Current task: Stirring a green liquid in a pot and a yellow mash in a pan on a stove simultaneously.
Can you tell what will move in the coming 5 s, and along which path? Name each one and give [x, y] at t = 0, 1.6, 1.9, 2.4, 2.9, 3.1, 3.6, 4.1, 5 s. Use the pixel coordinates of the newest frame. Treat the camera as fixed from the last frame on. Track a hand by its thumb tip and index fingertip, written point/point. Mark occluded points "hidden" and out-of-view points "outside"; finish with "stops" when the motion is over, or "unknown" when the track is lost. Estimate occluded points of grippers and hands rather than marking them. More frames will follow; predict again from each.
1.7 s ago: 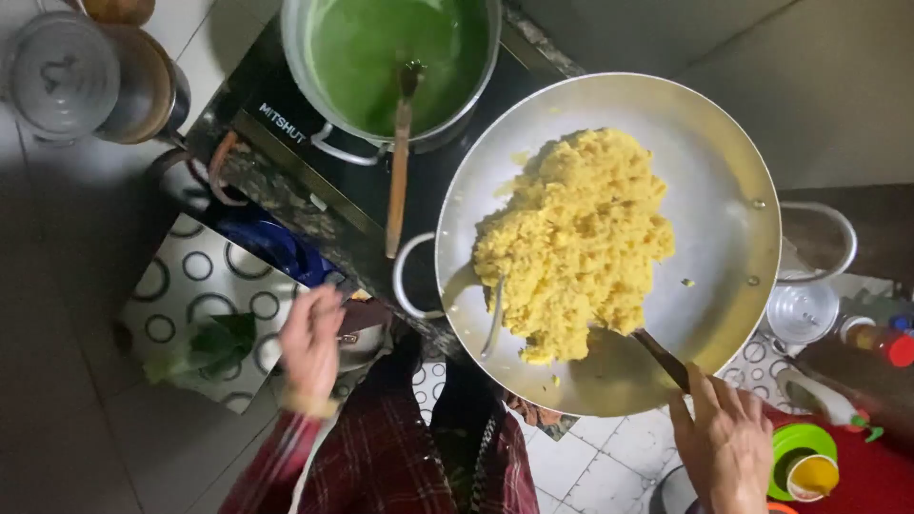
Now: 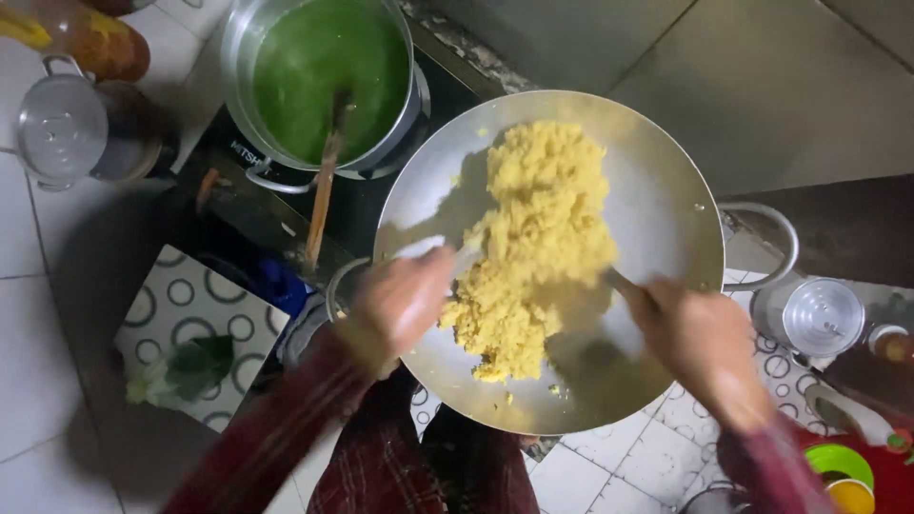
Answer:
silver metal spoon: [466, 254] [465, 242] [478, 277] [446, 287] [378, 320] [459, 289] [403, 347] [407, 301] [485, 307]
dark-handled spatula: [620, 283] [617, 254] [584, 304] [563, 312] [686, 348] [558, 315] [576, 368] [682, 331] hidden
yellow mash: [533, 243] [527, 255] [522, 270] [526, 271] [524, 271] [523, 248] [519, 261] [528, 251] [525, 235]
left hand: [439, 284]/[440, 277] [449, 277]/[449, 280] [466, 310]/[463, 280] [412, 319]/[415, 323] [348, 364]/[340, 364] [443, 319]/[443, 317] [382, 378]/[370, 381] [379, 330]/[366, 341] [475, 342]/[467, 322]
right hand: [637, 288]/[653, 312] [625, 273]/[632, 273] [578, 313]/[606, 328] [569, 324]/[594, 348] [714, 377]/[735, 408] [570, 334]/[573, 334] [588, 392]/[578, 373] [695, 350]/[726, 373] [580, 307]/[574, 338]

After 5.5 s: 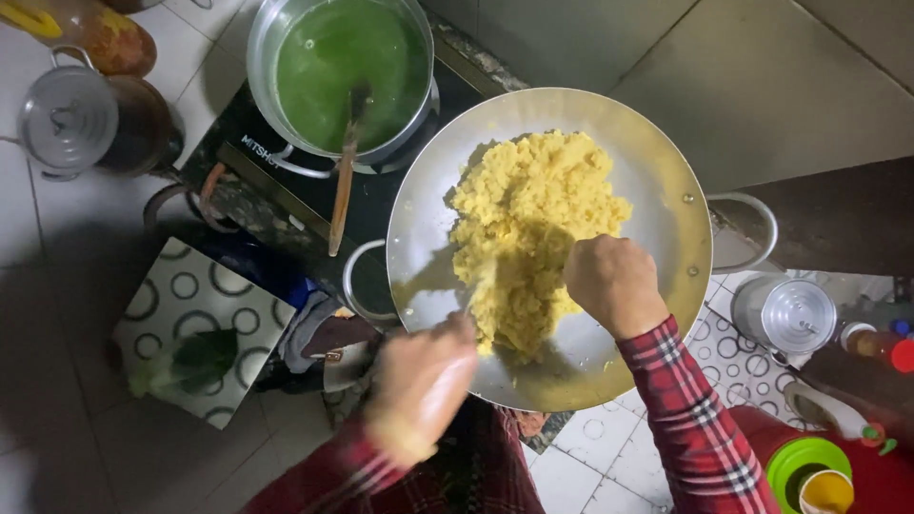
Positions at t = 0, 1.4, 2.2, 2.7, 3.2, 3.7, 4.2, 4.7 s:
silver metal spoon: [473, 303] [497, 286] [499, 288] stops
left hand: [454, 343]/[453, 316] [485, 333]/[486, 312] [487, 335]/[487, 309] stops
right hand: [594, 262]/[597, 289] [583, 275]/[587, 290] [587, 277]/[588, 290] [584, 278]/[588, 294] stops

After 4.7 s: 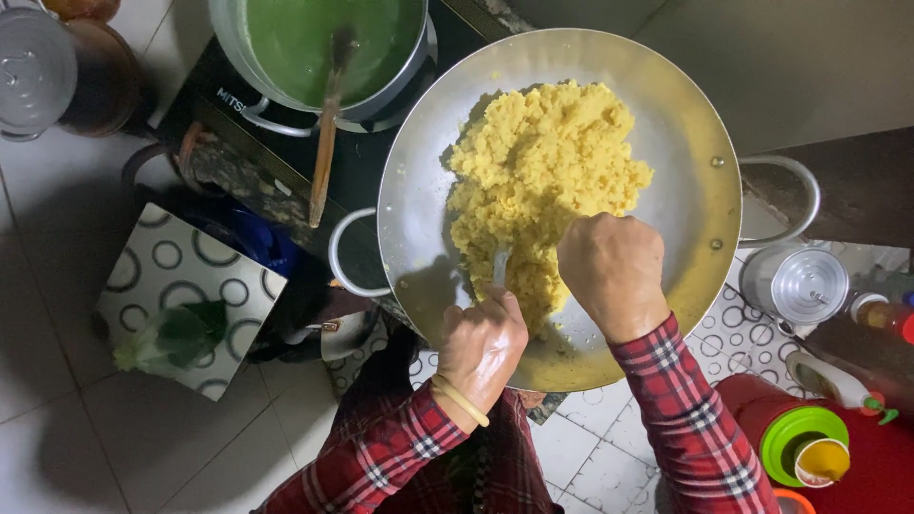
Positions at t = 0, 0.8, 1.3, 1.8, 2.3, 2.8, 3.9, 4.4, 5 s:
left hand: [492, 315]/[488, 289] [492, 314]/[486, 289] [489, 314]/[486, 289] [489, 312]/[487, 289] [483, 311]/[482, 285] [482, 309]/[479, 285] [481, 313]/[480, 284] [479, 309]/[478, 280] [458, 319]/[463, 268]
right hand: [588, 252]/[589, 263] [583, 250]/[586, 263] [581, 249]/[584, 261] [577, 244]/[583, 260] [578, 237]/[583, 255] [579, 238]/[582, 254] [575, 236]/[577, 254] [562, 227]/[567, 242] [584, 253]/[587, 257]

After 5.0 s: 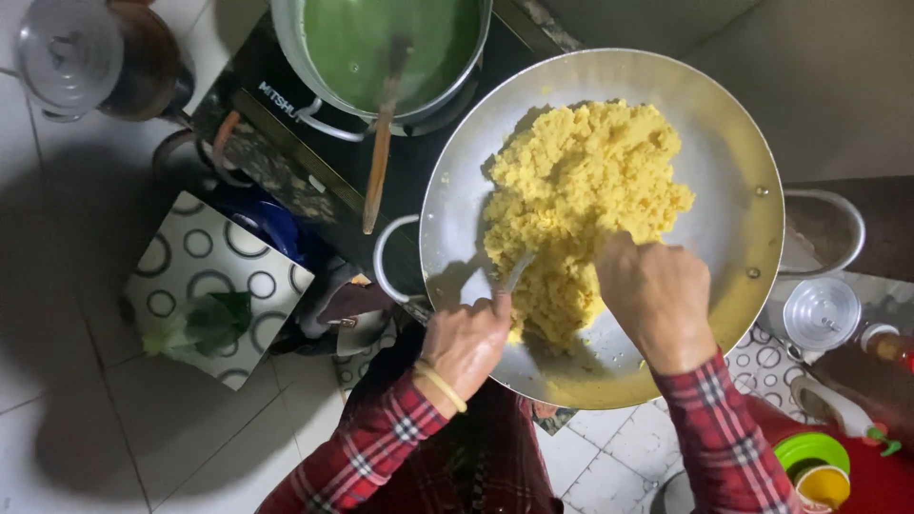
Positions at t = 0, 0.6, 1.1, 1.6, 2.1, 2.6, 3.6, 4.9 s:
silver metal spoon: [516, 274] [537, 227] [440, 230] [432, 295] [481, 298] [516, 346] [472, 320] [511, 302]
dark-handled spatula: hidden [635, 243] [683, 270] [724, 327] [697, 356] [627, 312] [698, 357] [589, 353]
yellow mash: [581, 207] [586, 199] [577, 227] [574, 229] [592, 241] [589, 227] [585, 246] [583, 239]
left hand: [487, 327]/[496, 277] [519, 259]/[525, 261] [433, 244]/[430, 294] [415, 323]/[412, 299] [448, 321]/[455, 328] [494, 374]/[503, 344] [433, 358]/[427, 358] [496, 325]/[492, 314]
right hand: [618, 271]/[620, 274] [656, 261]/[657, 270] [682, 269]/[709, 310] [740, 349]/[760, 370] [720, 382]/[715, 380] [635, 330]/[664, 356] [726, 386]/[752, 398] [601, 380]/[627, 406]

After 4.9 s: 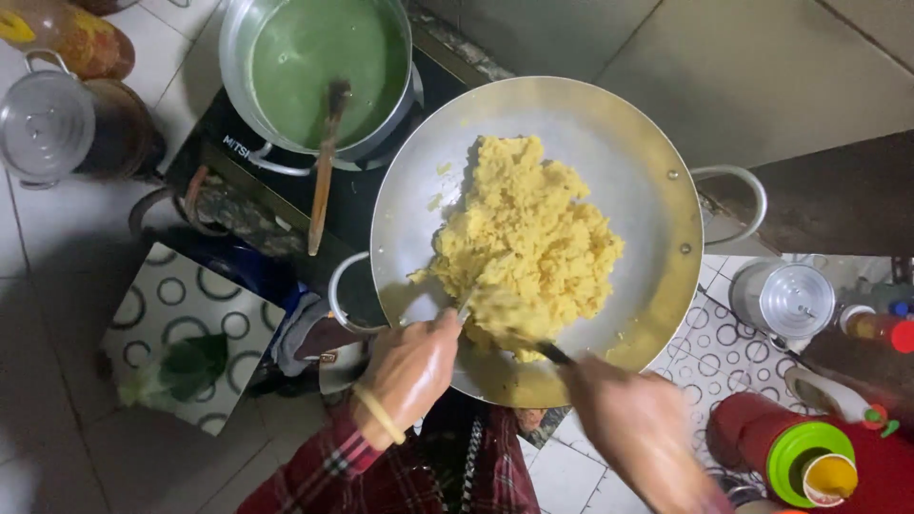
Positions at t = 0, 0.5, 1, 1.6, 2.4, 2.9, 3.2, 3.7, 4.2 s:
silver metal spoon: [466, 308] [425, 342] [418, 337] [447, 266] [484, 267] [488, 271] stops
dark-handled spatula: [550, 351] [572, 334] [562, 346] [554, 287] hidden hidden hidden hidden hidden
yellow mash: [526, 243] [528, 236] [517, 248] [514, 228] [518, 216] stops
left hand: [452, 331]/[450, 323] [387, 370]/[393, 344] [397, 355]/[380, 370] [437, 293]/[437, 293] [478, 300]/[478, 301] [479, 309]/[476, 295] [486, 302]/[483, 290] [488, 307]/[484, 293] [490, 310]/[485, 294]
right hand: [563, 376]/[591, 400] [592, 362]/[617, 371] [577, 352]/[600, 382] [565, 304]/[574, 308] [558, 275]/[557, 286] [579, 259]/[583, 267] stops

